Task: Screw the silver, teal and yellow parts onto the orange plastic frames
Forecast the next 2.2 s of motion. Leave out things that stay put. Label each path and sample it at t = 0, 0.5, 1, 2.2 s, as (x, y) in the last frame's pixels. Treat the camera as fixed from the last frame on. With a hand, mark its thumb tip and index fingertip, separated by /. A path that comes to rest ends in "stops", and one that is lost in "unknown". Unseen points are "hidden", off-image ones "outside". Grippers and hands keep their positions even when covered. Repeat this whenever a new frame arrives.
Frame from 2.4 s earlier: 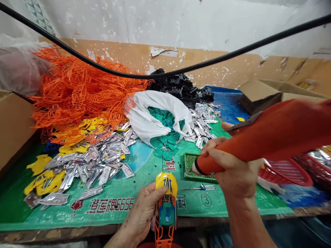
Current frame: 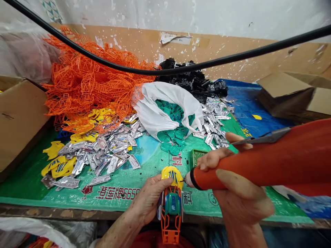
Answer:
orange electric screwdriver: (266, 163) (265, 162) hidden (284, 149)
right hand: (214, 167)/(231, 139) (210, 169)/(224, 143) unknown

